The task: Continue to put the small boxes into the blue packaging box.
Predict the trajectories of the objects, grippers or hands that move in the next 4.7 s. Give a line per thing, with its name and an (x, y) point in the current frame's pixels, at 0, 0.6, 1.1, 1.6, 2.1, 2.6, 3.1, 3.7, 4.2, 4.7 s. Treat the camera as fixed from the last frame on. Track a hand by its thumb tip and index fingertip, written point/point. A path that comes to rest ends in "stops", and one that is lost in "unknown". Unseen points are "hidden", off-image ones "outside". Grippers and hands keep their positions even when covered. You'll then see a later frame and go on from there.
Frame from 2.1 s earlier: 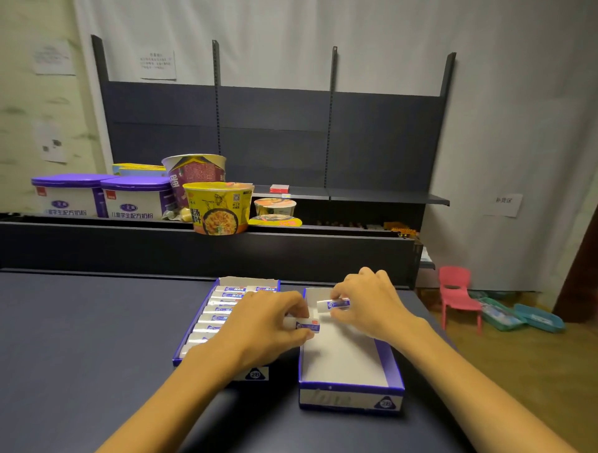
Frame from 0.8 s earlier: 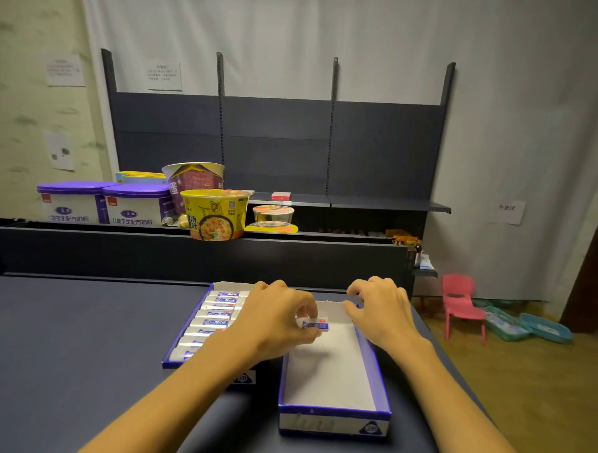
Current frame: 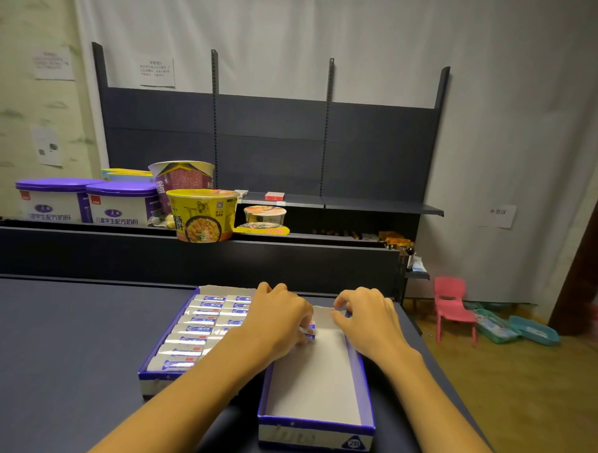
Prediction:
left hand: (313, 329)/(308, 313) (270, 308)/(271, 293) (40, 346)/(55, 320) outside outside outside outside outside outside outside
right hand: (330, 303)/(332, 297) (307, 292)/(307, 277) (78, 317)/(93, 289) outside outside outside outside outside outside outside

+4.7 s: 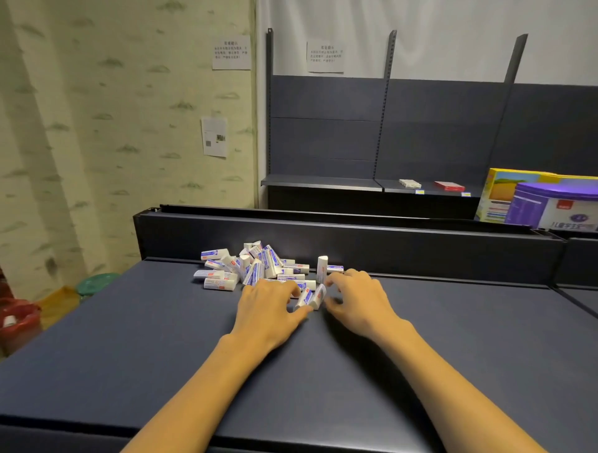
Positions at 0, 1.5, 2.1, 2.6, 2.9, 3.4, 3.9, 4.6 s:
small white and blue box: (304, 299) (277, 301) (325, 336) (503, 383) outside outside outside outside
small white and blue box: (319, 296) (342, 309) (424, 383) outside outside outside outside outside
left hand: (313, 297)/(302, 287) (277, 305)/(277, 297) (313, 340)/(318, 342) (540, 411)/(523, 400) outside outside outside outside
right hand: (324, 292)/(322, 278) (332, 310)/(334, 300) (407, 383)/(408, 352) outside outside outside outside outside

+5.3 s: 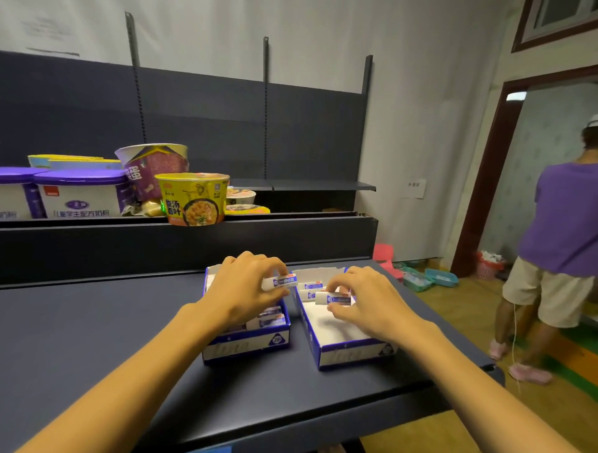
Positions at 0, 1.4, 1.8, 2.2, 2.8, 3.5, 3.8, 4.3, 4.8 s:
small white and blue box: (279, 282) (294, 276) (319, 282) (326, 300) (325, 307) (328, 306) (328, 306) hidden hidden
small white and blue box: (334, 299) (317, 299) (324, 298) (324, 298) (324, 298) (324, 298) (324, 298) hidden hidden
left hand: (292, 281)/(289, 265) (308, 275)/(298, 262) (331, 282)/(324, 267) (337, 301)/(326, 285) (326, 301)/(321, 286) (168, 333)/(154, 314) outside unknown
right hand: (326, 301)/(323, 286) (317, 292)/(311, 278) (343, 273)/(340, 262) (347, 279)/(346, 273) (344, 279)/(341, 271) (210, 287)/(204, 273) outside outside outside

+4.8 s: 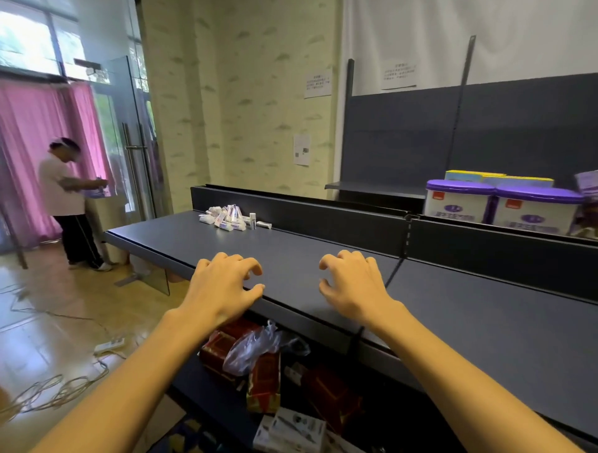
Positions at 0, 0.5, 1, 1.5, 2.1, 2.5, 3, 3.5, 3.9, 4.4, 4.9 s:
small white and blue box: hidden hidden (219, 219) (219, 219) (219, 219) (218, 217) (224, 224) (221, 224) (218, 223) (199, 223) (196, 229)
small white and blue box: hidden (226, 227) (226, 227) (226, 227) (226, 227) (227, 228) (226, 230) (229, 225) (229, 227) (210, 232) (201, 240)
left hand: (268, 277)/(263, 264) (217, 247)/(217, 239) (169, 234)/(173, 228) (178, 228)/(183, 224) (201, 217)/(205, 216) (214, 215)/(215, 215) (215, 219)/(218, 220) (212, 221)/(216, 217) (212, 222)/(213, 216) (191, 222)/(196, 218) (187, 229)/(192, 223)
right hand: (323, 273)/(323, 262) (258, 246)/(261, 236) (212, 237)/(219, 231) (223, 228)/(230, 224) (220, 220)/(227, 218) (220, 225)/(226, 224) (216, 227)/(223, 232) (220, 227)/(224, 223) (219, 228)/(223, 220) (199, 231)/(206, 229) (188, 238)/(197, 233)

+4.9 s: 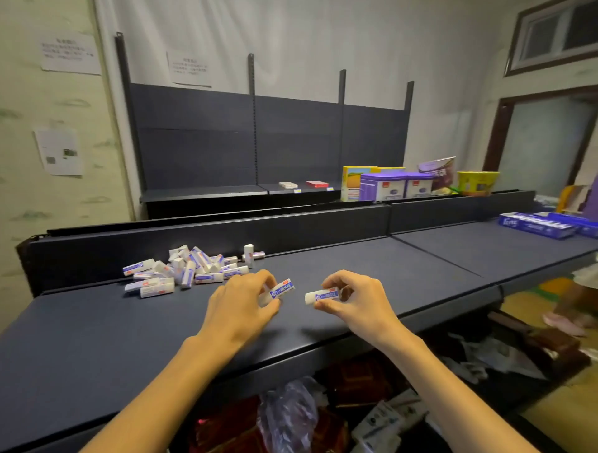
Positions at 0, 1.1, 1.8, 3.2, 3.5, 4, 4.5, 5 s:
small white and blue box: (278, 291) (488, 269) (520, 241) (558, 211) (568, 209) (582, 213) stops
small white and blue box: (322, 296) (534, 275) (555, 240) (575, 216) (578, 215) (579, 223) (573, 226) (574, 225)
left hand: (281, 295)/(276, 284) (493, 272)/(480, 261) (521, 244)/(511, 239) (555, 214)/(545, 209) (562, 212)/(551, 208) (572, 217)/(561, 214) (569, 216)/(557, 214) (569, 216)/(556, 214)
right hand: (312, 304)/(320, 289) (527, 279)/(525, 269) (550, 246)/(547, 237) (570, 218)/(565, 214) (572, 218)/(567, 214) (570, 225)/(562, 222) (566, 226)/(558, 223) (564, 224)/(558, 221)

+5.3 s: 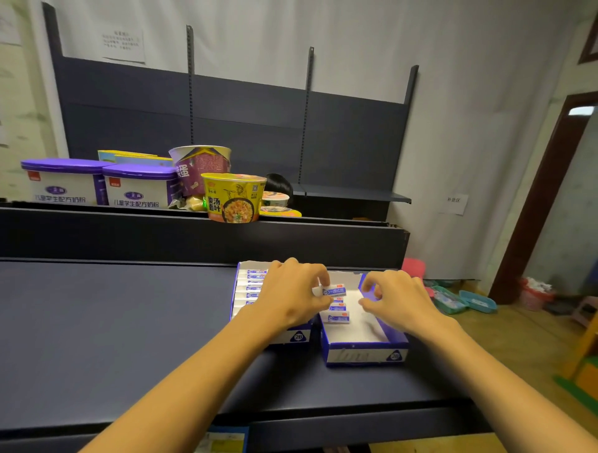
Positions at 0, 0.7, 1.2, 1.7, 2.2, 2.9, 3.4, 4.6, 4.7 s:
small white and blue box: (329, 291) (343, 322) (346, 326) (351, 329) (351, 329) hidden hidden hidden hidden
left hand: (335, 292)/(329, 279) (343, 324)/(337, 305) (341, 322)/(336, 305) (318, 282)/(311, 266) (136, 310)/(126, 288) outside unknown
right hand: (354, 296)/(360, 286) (363, 298)/(368, 282) (362, 300)/(365, 284) (336, 272)/(336, 254) (185, 294)/(188, 269) outside outside outside outside

